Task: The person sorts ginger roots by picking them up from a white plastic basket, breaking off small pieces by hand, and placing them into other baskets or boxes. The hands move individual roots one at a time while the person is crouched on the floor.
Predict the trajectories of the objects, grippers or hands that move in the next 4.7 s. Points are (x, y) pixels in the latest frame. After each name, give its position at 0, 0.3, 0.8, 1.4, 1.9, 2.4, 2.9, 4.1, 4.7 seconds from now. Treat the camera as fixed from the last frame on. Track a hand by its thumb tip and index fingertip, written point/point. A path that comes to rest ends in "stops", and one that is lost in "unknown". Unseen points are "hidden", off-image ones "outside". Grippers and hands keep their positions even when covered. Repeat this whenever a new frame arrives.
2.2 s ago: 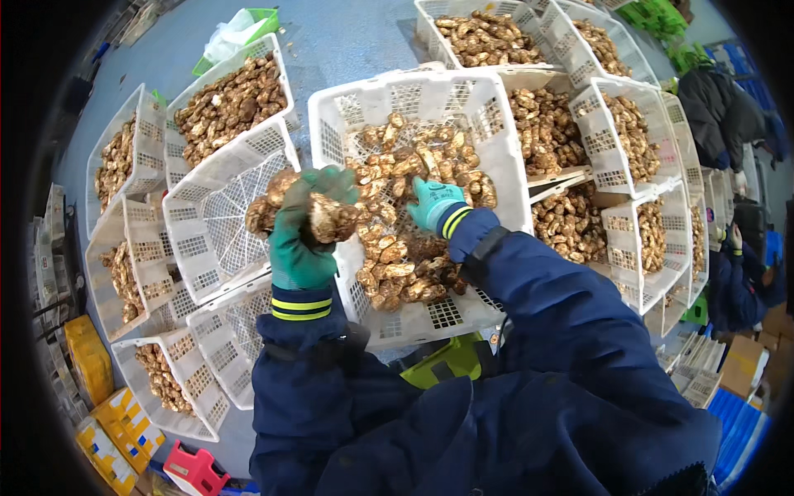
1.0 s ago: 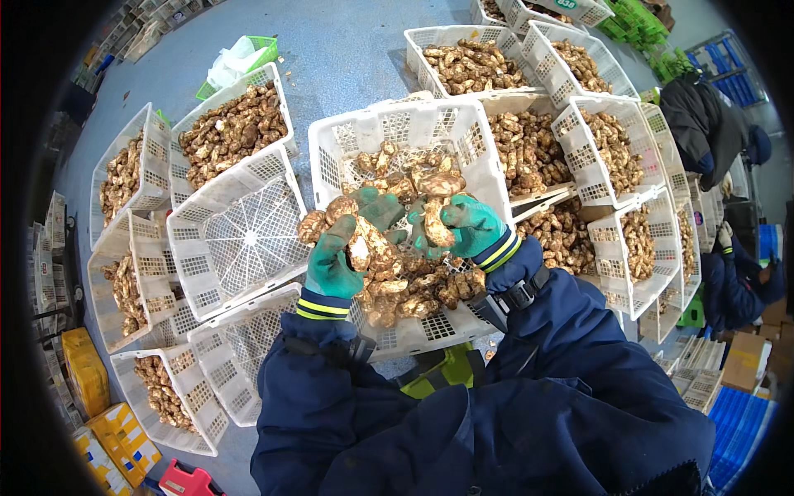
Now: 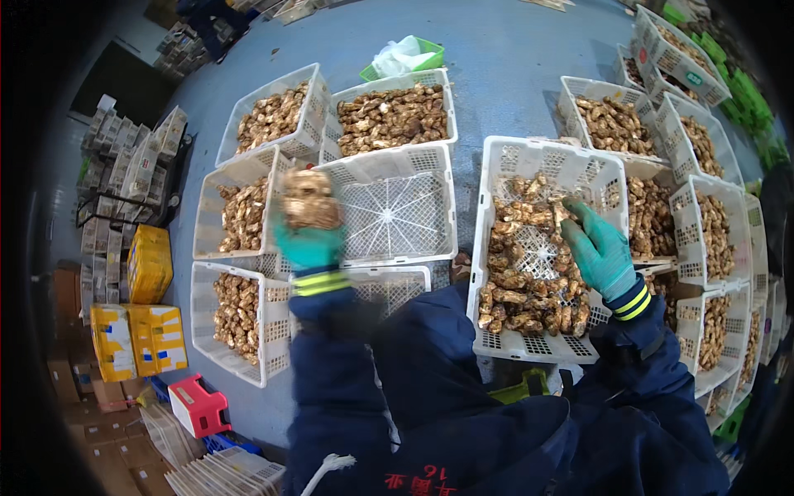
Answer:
bunch of tan ginger roots: hidden hidden hidden hidden hidden hidden (506, 228) (470, 226) (503, 230)
pale ginger root: hidden hidden hidden hidden hidden hidden hidden (518, 183) (533, 214)
left hand: (268, 200)/(293, 174) (184, 196)/(197, 196) (470, 211)/(483, 206) (467, 203)/(475, 199) (482, 212)/(492, 208) (490, 214)/(500, 216) (510, 239)/(495, 215) (469, 202)/(485, 190) (513, 235)/(507, 217)
right hand: (570, 228)/(572, 203) (598, 248)/(599, 234) (551, 218)/(555, 202) (535, 244)/(541, 216) (537, 239)/(543, 212) (535, 239)/(536, 225) (528, 244)/(531, 235) (528, 185)/(527, 168) (544, 218)/(525, 202)

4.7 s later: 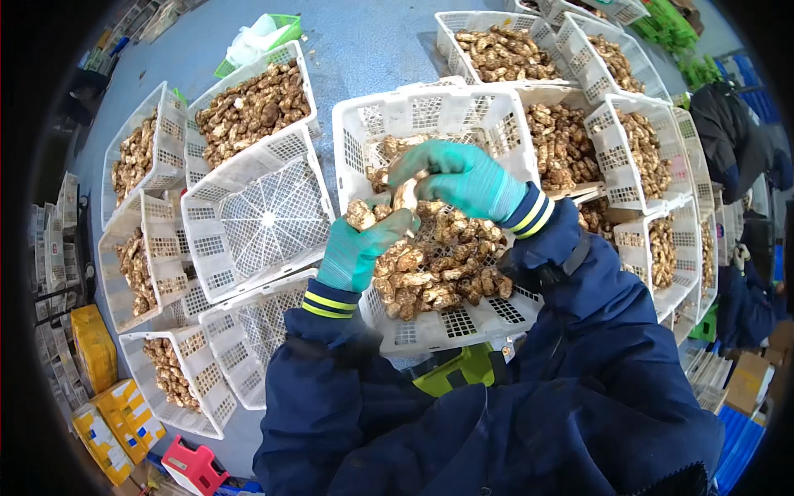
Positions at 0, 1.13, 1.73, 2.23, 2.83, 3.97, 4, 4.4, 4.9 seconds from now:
bunch of tan ginger roots: (376, 217) (194, 340) hidden hidden hidden hidden hidden hidden hidden
bunch of pale ginger roots: hidden hidden hidden hidden hidden (442, 249) (437, 249) (405, 244) (404, 240)
left hand: (388, 222)/(378, 198) (176, 342)/(181, 316) (179, 242)/(198, 222) (456, 237)/(471, 210) (486, 300)/(500, 278) (428, 246)/(447, 228) (428, 248)/(446, 231) (407, 251)/(410, 238) (397, 233)/(413, 214)
right hand: (420, 193)/(391, 180) (471, 244)/(468, 242) (551, 184)/(539, 165) (613, 170)/(598, 152) (605, 173)/(592, 157) (471, 260)/(451, 220) (466, 265)/(449, 222) (438, 282)/(432, 228) (477, 214)/(470, 195)

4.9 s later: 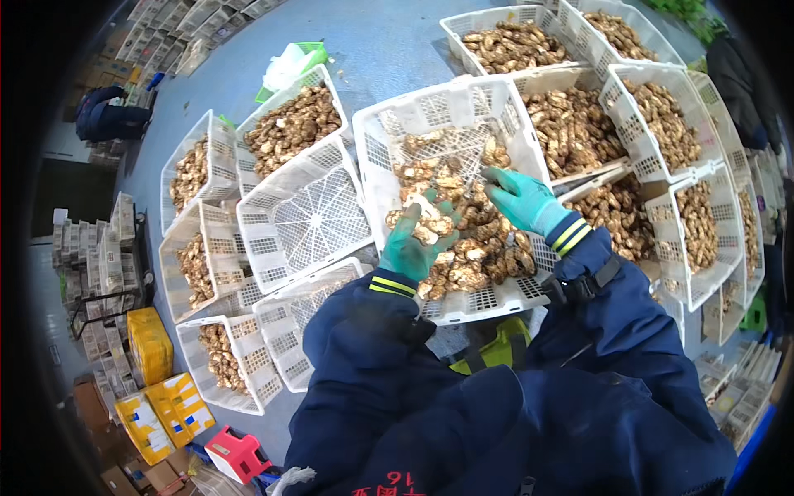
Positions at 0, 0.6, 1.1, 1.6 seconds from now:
bunch of pale ginger roots: (422, 218) (193, 251) hidden hidden
knobbed tan ginger root: hidden hidden (373, 202) (352, 211)
left hand: (413, 211)/(431, 197) (196, 242)/(208, 224) (367, 209)/(384, 183) (353, 219)/(355, 198)

